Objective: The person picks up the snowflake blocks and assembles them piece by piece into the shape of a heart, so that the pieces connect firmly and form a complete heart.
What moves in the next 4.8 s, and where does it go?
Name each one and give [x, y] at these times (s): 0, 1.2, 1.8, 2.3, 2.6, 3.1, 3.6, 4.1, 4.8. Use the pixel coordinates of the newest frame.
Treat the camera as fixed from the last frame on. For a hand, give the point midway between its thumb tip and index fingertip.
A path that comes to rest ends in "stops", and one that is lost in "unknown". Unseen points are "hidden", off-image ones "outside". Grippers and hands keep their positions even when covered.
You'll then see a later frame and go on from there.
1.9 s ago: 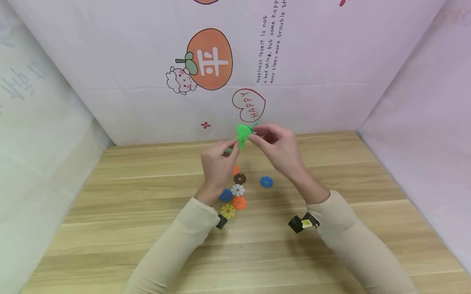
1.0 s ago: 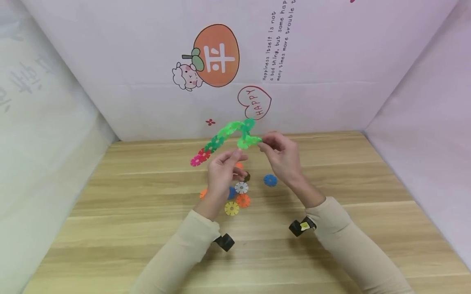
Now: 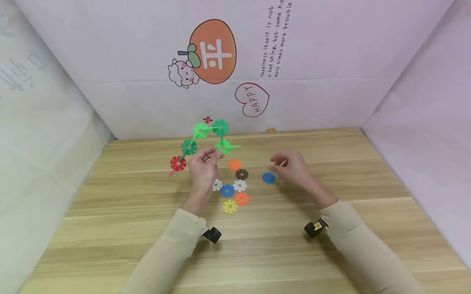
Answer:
chain of linked green and red snowflake blocks: [201, 131] [199, 131] [204, 133] [210, 135] [211, 135] [210, 137] [210, 139] [209, 138] [217, 131]
blue snowflake block: [269, 177] [269, 177] [268, 166] [262, 153] [259, 153] [256, 150] [256, 151] [251, 154] [247, 162]
left hand: [224, 150] [224, 151] [228, 153] [233, 155] [234, 156] [236, 156] [235, 157] [232, 157] [229, 156]
right hand: [275, 165] [276, 176] [277, 164] [272, 151] [270, 150] [267, 148] [266, 150] [260, 155] [257, 163]

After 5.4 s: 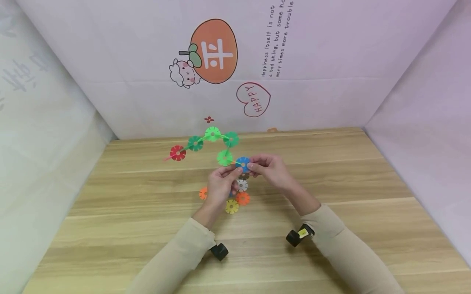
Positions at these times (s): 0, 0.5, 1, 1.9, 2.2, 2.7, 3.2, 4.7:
chain of linked green and red snowflake blocks: [213, 134] [204, 136] [202, 134] [199, 131] [199, 132] [198, 133] [202, 134] [207, 135]
blue snowflake block: [244, 165] [233, 163] [229, 161] [230, 161] [230, 161] [231, 160] [233, 161] [242, 158]
orange snowflake block: [244, 198] [244, 198] [242, 198] [242, 174] [240, 172] [241, 170] [242, 163] [253, 195]
left hand: [246, 167] [236, 166] [232, 164] [231, 164] [232, 164] [233, 163] [235, 164] [229, 162]
right hand: [251, 164] [250, 183] [248, 199] [250, 176] [249, 173] [250, 171] [252, 166] [252, 162]

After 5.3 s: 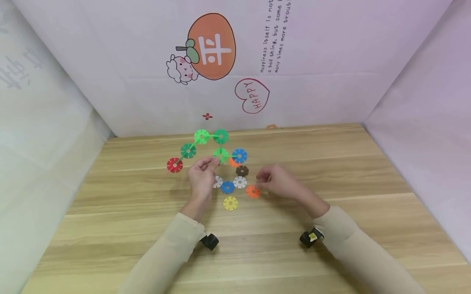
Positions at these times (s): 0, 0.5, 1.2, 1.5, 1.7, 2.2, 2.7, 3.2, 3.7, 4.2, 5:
orange snowflake block: [253, 192] [252, 190] [242, 170] stops
right hand: [260, 183] [260, 192] [251, 169] [250, 167] [249, 166] [248, 162] [245, 164] stops

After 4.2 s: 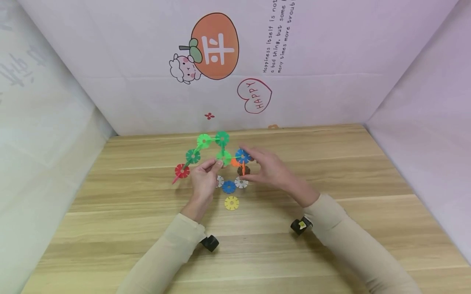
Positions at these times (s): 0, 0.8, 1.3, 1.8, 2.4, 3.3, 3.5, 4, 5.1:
chain of linked green and red snowflake blocks: [204, 141] [204, 140] [201, 142] [204, 156] [213, 183] [208, 211] [203, 211] [205, 212] [208, 213]
blue snowflake block: [243, 156] [242, 157] [241, 152] [243, 143] [241, 149] [218, 165] [214, 166] [216, 167] [220, 168]
orange snowflake block: [244, 167] [243, 166] [243, 161] [249, 150] [251, 152] [229, 162] [226, 163] [227, 163] [230, 165]
yellow snowflake block: [232, 203] [232, 203] [232, 203] [232, 203] [232, 203] [232, 203] [232, 203] [236, 196] [241, 164]
left hand: [225, 160] [225, 159] [225, 159] [240, 167] [221, 146] [222, 166] [217, 167] [219, 167] [223, 168]
right hand: [244, 162] [246, 163] [247, 170] [256, 156] [258, 156] [246, 186] [240, 199] [243, 196] [248, 158]

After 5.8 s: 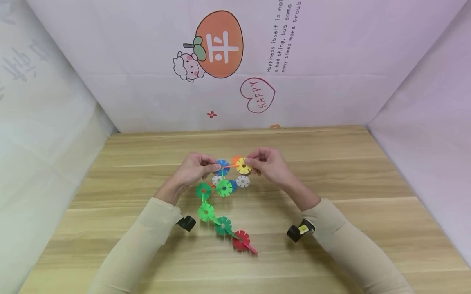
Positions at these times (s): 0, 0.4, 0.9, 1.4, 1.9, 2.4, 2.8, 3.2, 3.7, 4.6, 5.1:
white snowflake block: [243, 181] [243, 181] [243, 181] [243, 181] [243, 181] [243, 180] [244, 181] [246, 176] [248, 170] stops
right hand: [251, 162] [252, 162] [252, 164] [254, 160] [249, 184] [247, 182] [250, 185] [252, 181] [254, 175] stops

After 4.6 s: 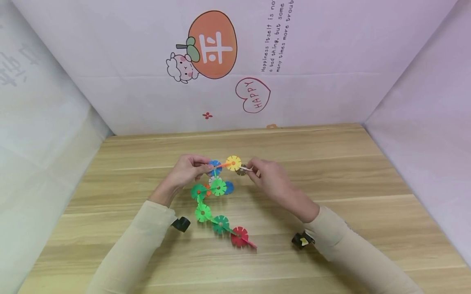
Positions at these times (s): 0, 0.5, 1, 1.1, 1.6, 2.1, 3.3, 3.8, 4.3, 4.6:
chain of linked green and red snowflake blocks: [203, 213] [205, 215] [208, 215] [209, 215] [199, 210] [195, 203] [222, 133] [233, 126] [229, 126] [223, 124]
blue snowflake block: [214, 167] [214, 169] [215, 169] [215, 168] [213, 165] [221, 166] [262, 141] [272, 139] [268, 139] [264, 138]
orange snowflake block: [224, 165] [224, 166] [224, 165] [223, 164] [223, 163] [231, 167] [266, 151] [274, 148] [270, 148] [265, 149]
yellow snowflake block: [233, 163] [233, 163] [233, 161] [233, 160] [232, 161] [241, 168] [268, 159] [274, 158] [270, 158] [265, 159]
white snowflake block: [246, 168] [245, 168] [244, 164] [244, 164] [244, 167] [249, 178] [263, 170] [267, 167] [263, 168] [258, 169]
orange snowflake block: [208, 192] [208, 192] [208, 192] [208, 192] [208, 192] [208, 192] [208, 192] [206, 190] [219, 192] [235, 183]
left hand: [217, 166] [218, 168] [219, 167] [219, 167] [217, 165] [227, 164] [201, 183] [211, 192] [221, 194] [237, 184]
right hand: [250, 171] [249, 173] [247, 170] [247, 169] [246, 170] [250, 169] [275, 164] [281, 163] [278, 163] [273, 164]

